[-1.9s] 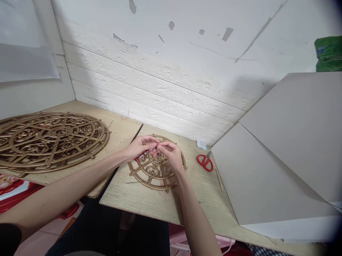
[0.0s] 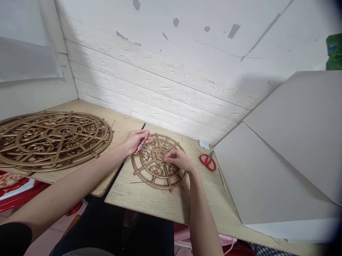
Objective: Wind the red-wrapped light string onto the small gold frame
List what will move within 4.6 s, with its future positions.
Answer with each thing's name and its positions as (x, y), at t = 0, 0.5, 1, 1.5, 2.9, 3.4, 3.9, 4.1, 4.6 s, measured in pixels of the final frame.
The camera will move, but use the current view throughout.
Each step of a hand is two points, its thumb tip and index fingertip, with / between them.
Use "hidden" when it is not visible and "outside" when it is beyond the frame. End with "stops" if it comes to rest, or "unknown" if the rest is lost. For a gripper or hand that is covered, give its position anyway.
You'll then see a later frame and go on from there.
right hand: (164, 160)/(164, 161) (171, 146)/(171, 148) (167, 146)/(167, 146) (165, 149)/(165, 146) (167, 153)/(166, 154) (182, 142)/(180, 138) (201, 138)/(203, 135) (207, 139)/(207, 139) (162, 145)/(159, 145)

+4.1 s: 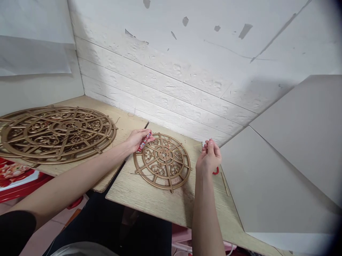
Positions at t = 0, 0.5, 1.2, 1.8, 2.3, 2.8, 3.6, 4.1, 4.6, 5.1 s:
left hand: (151, 131)/(151, 132) (150, 131)/(150, 131) (147, 133)/(147, 133) (149, 135)/(148, 136) (149, 132)/(149, 134) (149, 134)/(150, 135) (151, 135)/(151, 137) (152, 136)/(153, 138) (154, 135)/(154, 139) (153, 134)/(153, 135)
right hand: (211, 141)/(211, 141) (165, 145)/(162, 145) (144, 154)/(145, 157) (143, 154)/(141, 148) (143, 157)/(139, 153) (142, 156)/(140, 151) (143, 157)/(141, 150) (143, 158)/(141, 155) (144, 157)/(144, 154) (167, 146)/(166, 144)

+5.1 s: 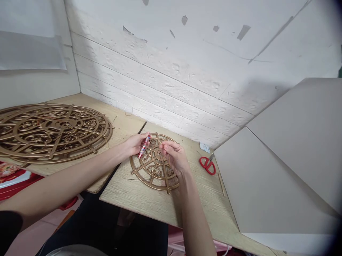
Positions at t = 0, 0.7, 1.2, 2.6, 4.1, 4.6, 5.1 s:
red-wrapped light string roll: (144, 147) (144, 147) (150, 153) (144, 153) (144, 153) (150, 148) (152, 152)
left hand: (150, 134)/(150, 135) (151, 136)/(152, 135) (158, 142)/(160, 142) (162, 142)/(160, 143) (162, 142)/(160, 143) (152, 136)/(152, 134) (155, 143)/(155, 136)
right hand: (163, 147)/(163, 144) (169, 141)/(168, 142) (163, 143)/(161, 142) (163, 143)/(162, 142) (164, 142)/(162, 141) (168, 141)/(167, 139) (171, 140)/(171, 138)

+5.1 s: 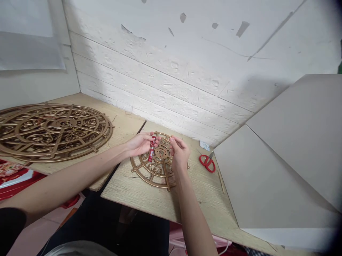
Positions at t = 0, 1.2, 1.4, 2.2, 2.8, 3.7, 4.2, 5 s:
left hand: (155, 141)/(155, 135) (163, 143)/(166, 137) (163, 143)/(166, 138) (163, 143)/(165, 140) (163, 142)/(165, 138) (159, 138)/(159, 133) (159, 141)/(163, 134) (157, 137)/(161, 132)
right hand: (171, 138)/(171, 136) (166, 140)/(168, 137) (166, 140)/(167, 137) (166, 140)/(166, 137) (170, 138)/(167, 137) (174, 137)/(171, 137) (163, 141)/(161, 142) (173, 138)/(171, 138)

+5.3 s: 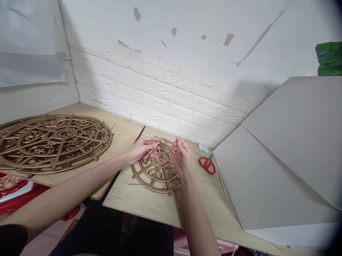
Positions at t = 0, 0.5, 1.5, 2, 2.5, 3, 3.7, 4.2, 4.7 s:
red-wrapped light string roll: (149, 153) (154, 158) (155, 157) (156, 159) (142, 143) (148, 141) (152, 143) stops
left hand: (159, 146)/(162, 140) (162, 150)/(165, 138) (162, 149)/(163, 143) (161, 148)/(161, 145) (147, 133)/(148, 133) (145, 134)/(146, 135) (147, 138)/(145, 138) stops
right hand: (178, 141)/(176, 141) (169, 144)/(168, 142) (167, 145)/(168, 143) (167, 144)/(167, 144) (174, 141)/(174, 143) (162, 146)/(162, 148) (160, 147)/(160, 149) (161, 147)/(161, 148) (159, 148)/(159, 142)

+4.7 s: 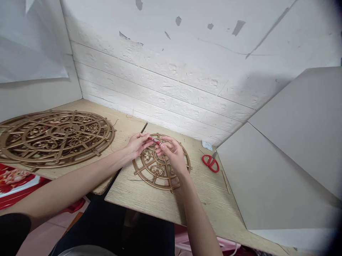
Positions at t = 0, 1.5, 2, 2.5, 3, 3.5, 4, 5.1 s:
red-wrapped light string roll: (154, 142) (157, 145) (157, 147) (155, 146) (149, 146) (151, 154) (152, 156) (157, 157)
left hand: (149, 135)/(146, 136) (154, 139)/(153, 138) (154, 137)/(153, 138) (153, 135)/(152, 135) (157, 135)/(155, 136) (162, 142)/(161, 142) (163, 143)/(161, 142) (163, 144)/(165, 139)
right hand: (162, 145)/(162, 138) (161, 146)/(156, 145) (164, 142)/(158, 135) (167, 141)/(171, 133) (167, 143)/(169, 136) (164, 145)/(160, 138) (165, 144)/(161, 143) (164, 144)/(163, 144)

